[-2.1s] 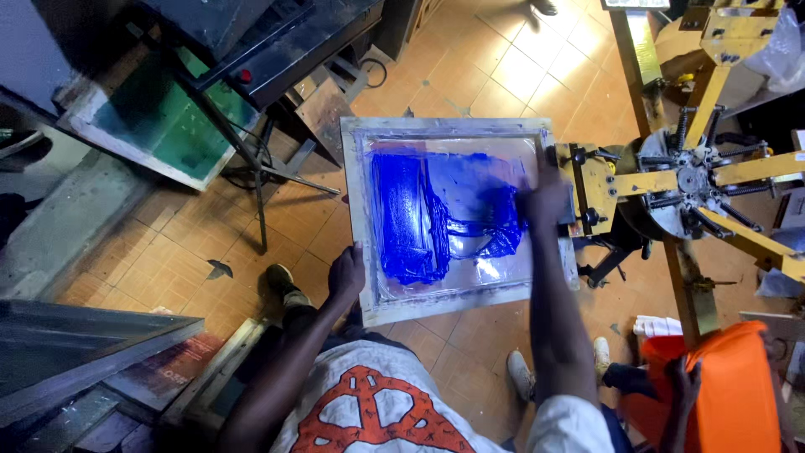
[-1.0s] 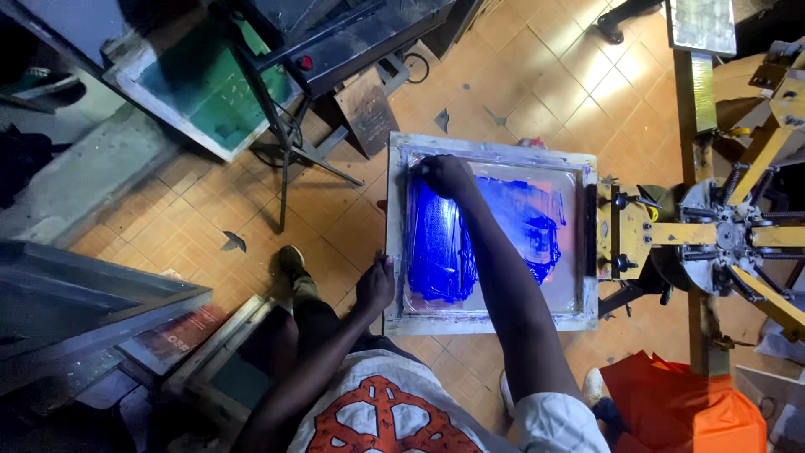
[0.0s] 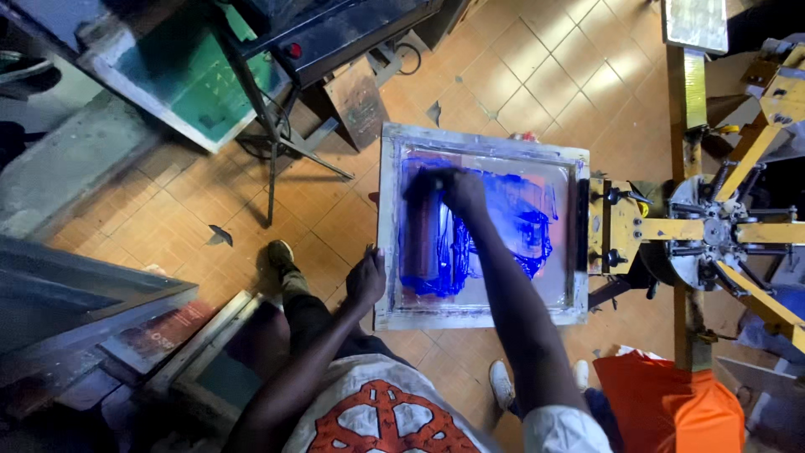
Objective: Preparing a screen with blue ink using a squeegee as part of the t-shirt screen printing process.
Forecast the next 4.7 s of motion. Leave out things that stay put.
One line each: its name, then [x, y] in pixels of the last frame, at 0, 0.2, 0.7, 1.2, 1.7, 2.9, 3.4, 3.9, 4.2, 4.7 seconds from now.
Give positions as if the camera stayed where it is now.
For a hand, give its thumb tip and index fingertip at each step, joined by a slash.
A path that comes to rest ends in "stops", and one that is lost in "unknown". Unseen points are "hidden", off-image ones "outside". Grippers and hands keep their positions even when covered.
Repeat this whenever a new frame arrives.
squeegee with blue ink: [425, 186] [422, 251] [426, 191] [426, 282] [428, 183] [446, 173] [453, 313] [449, 287] [451, 207] [447, 301]
printing screen frame with blue ink: [484, 229] [481, 230] [485, 233] [483, 233] [484, 232] [496, 235] [497, 234] stops
left hand: [381, 246]/[377, 254] [382, 246]/[379, 260] [382, 247]/[378, 258] [380, 254]/[376, 260] [386, 278]/[378, 291] [400, 288]/[391, 308] [402, 284]/[388, 305] [402, 285]/[386, 309] [407, 286]/[396, 311] [402, 289]/[393, 307]
right hand: [448, 194]/[427, 176] [444, 249]/[426, 237] [441, 195]/[430, 180] [426, 286]/[411, 277] [448, 187]/[431, 171] [465, 177]/[440, 161] [456, 327]/[443, 301] [463, 296]/[460, 274] [471, 214]/[456, 192] [445, 306]/[439, 288]

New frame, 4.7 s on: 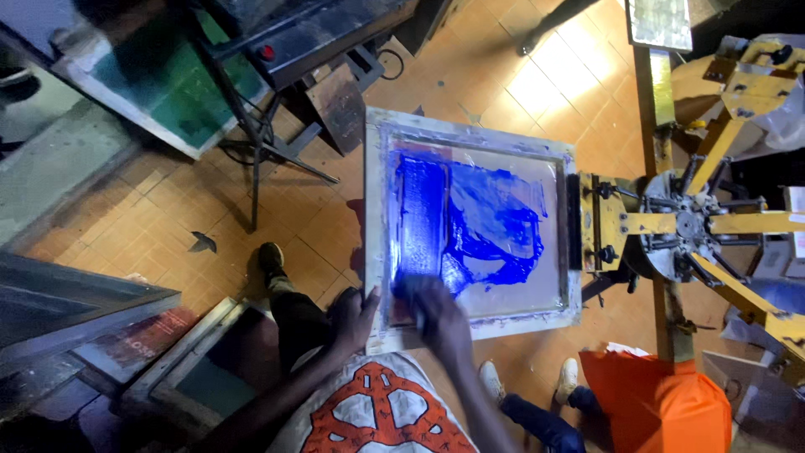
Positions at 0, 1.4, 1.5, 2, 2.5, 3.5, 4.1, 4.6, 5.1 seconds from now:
squeegee with blue ink: [411, 296] [719, 219] stops
printing screen frame with blue ink: [475, 228] [543, 220] [560, 211] [573, 196] [563, 186] [571, 188] [572, 185] [569, 195] [506, 211]
orange t-shirt on a platen: hidden [396, 223] [405, 222] [412, 221] [404, 184] [752, 27] [752, 27] [752, 27] hidden
orange t-shirt on a platen: [664, 403] [664, 403] [664, 403] [664, 403] [664, 403] [664, 403] [417, 321] [408, 255] [366, 212]
left hand: [379, 288]/[372, 307] [401, 291]/[402, 311] [408, 284]/[410, 299] [378, 271]/[377, 295] [364, 217]/[367, 242] [370, 241]/[371, 245] [374, 284]/[369, 288] [382, 209]/[372, 208] [377, 226]/[391, 219]
right hand: [422, 304]/[415, 286] [403, 374]/[414, 349] [435, 376]/[445, 356] [481, 392]/[481, 366] [454, 355]/[454, 341] [450, 339]/[451, 321] [462, 358]/[456, 336] [465, 379]/[466, 354] [374, 362]/[380, 342]

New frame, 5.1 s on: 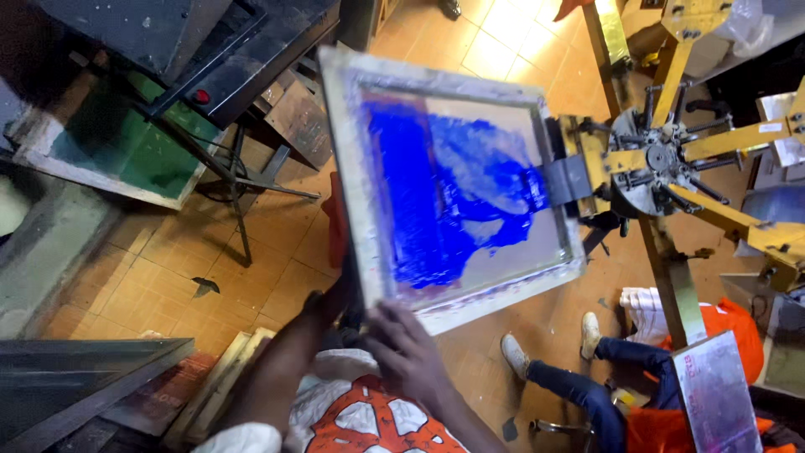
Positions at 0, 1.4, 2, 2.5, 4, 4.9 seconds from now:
squeegee with blue ink: [562, 181] [504, 206] [393, 225] [352, 190] [378, 222] [371, 242]
printing screen frame with blue ink: [458, 189] [432, 223] [435, 217] [430, 216] stops
left hand: [357, 229]/[370, 219] [339, 256]/[343, 266] [340, 256]/[343, 268] [341, 255]/[343, 269] [341, 252]/[343, 264] [335, 252]/[340, 263]
right hand: [365, 360]/[367, 340] [505, 193]/[529, 196] [409, 216]/[418, 212] [385, 197]/[367, 187] [410, 215]/[395, 206] [408, 237]/[391, 226]

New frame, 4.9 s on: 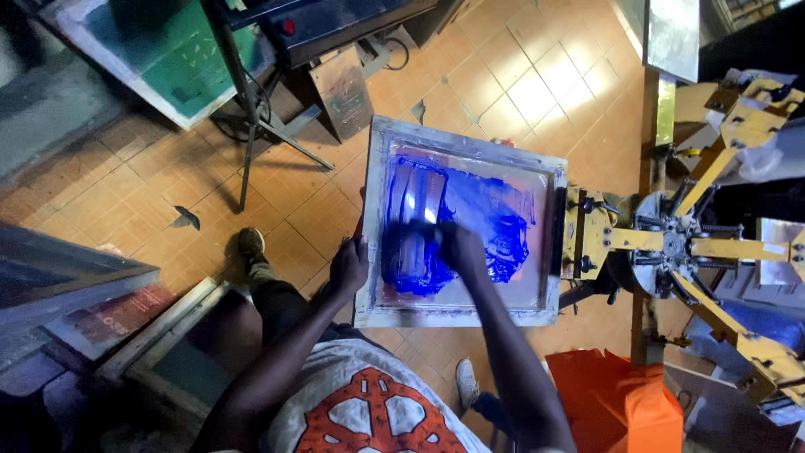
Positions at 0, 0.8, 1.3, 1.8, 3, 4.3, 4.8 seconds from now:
squeegee with blue ink: [416, 238] [412, 265] [441, 191] [441, 221] [455, 281] outside outside
printing screen frame with blue ink: [464, 226] [467, 220] [473, 222] [488, 224] [485, 221] [522, 219] [618, 196]
orange t-shirt on a platen: hidden hidden [365, 215] [365, 215] [365, 215] [365, 215] [427, 214]
left hand: [365, 234]/[362, 245] [365, 233]/[360, 243] [378, 273]/[371, 289] [390, 273]/[377, 297] [384, 269]/[375, 295] [394, 281]/[392, 302] [387, 260]/[378, 270]
right hand: [442, 243]/[428, 227] [407, 274]/[401, 267] [462, 199]/[448, 182] [447, 233]/[439, 210] [435, 305]/[425, 280] [403, 351]/[420, 323] [512, 376]/[520, 354]

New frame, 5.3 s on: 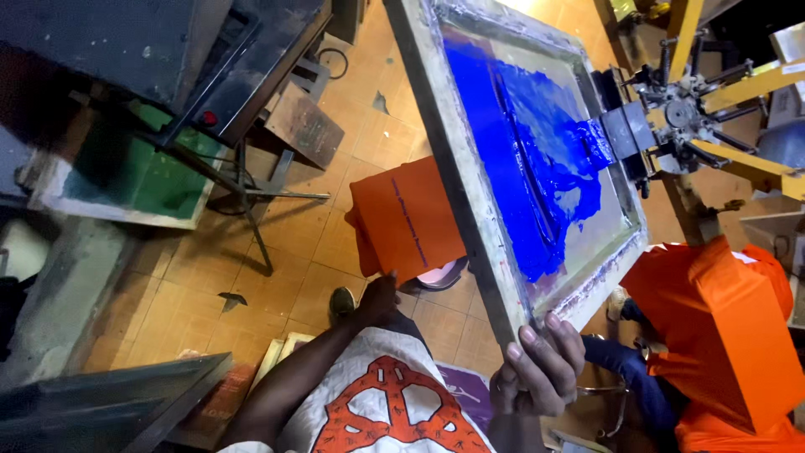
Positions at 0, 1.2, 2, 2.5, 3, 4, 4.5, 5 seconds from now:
squeegee with blue ink: [621, 132] [621, 132] [621, 132] [621, 132] [621, 132] [621, 132] [514, 227] [362, 231]
printing screen frame with blue ink: [528, 154] [531, 169] [535, 176] [527, 175] [486, 204] [460, 205] stops
orange t-shirt on a platen: [405, 220] [389, 37] [389, 37] [389, 37] hidden hidden hidden hidden
orange t-shirt on a platen: [727, 333] [727, 333] [450, 317] [421, 255] [369, 221] [343, 220] stops
left hand: [399, 283]/[396, 287] [385, 286]/[390, 284] [405, 298]/[411, 297] [378, 217]/[375, 227] [385, 244]/[383, 230] [374, 273]/[369, 275] [376, 272]/[379, 280] [380, 274]/[385, 287]
right hand: [510, 369]/[511, 350] [501, 360]/[503, 348] [509, 368]/[508, 356] [505, 374]/[507, 362] [421, 355]/[420, 353] [433, 260]/[434, 247] [517, 172]/[531, 163] [391, 167]/[396, 168]

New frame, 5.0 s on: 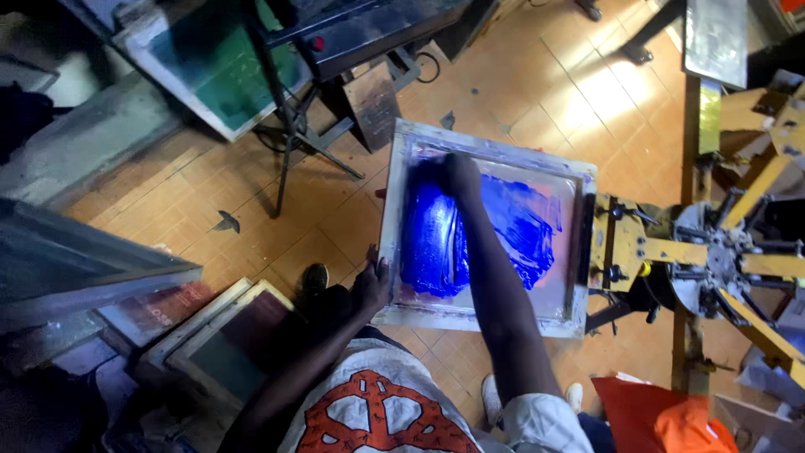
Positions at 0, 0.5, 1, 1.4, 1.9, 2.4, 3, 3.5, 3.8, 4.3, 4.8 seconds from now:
squeegee with blue ink: [430, 174] [416, 237] [434, 184] [418, 247] [434, 201] [424, 253] [427, 177] [413, 273] [431, 221] [428, 195] [426, 268]
right hand: [443, 167]/[447, 171] [424, 243]/[413, 239] [453, 189]/[437, 178] [431, 245]/[418, 231] [452, 207]/[446, 194] [444, 258]/[431, 238] [446, 186]/[434, 171] [422, 276]/[410, 264] [453, 234]/[445, 214] [447, 209]/[433, 189] [454, 278]/[441, 258]

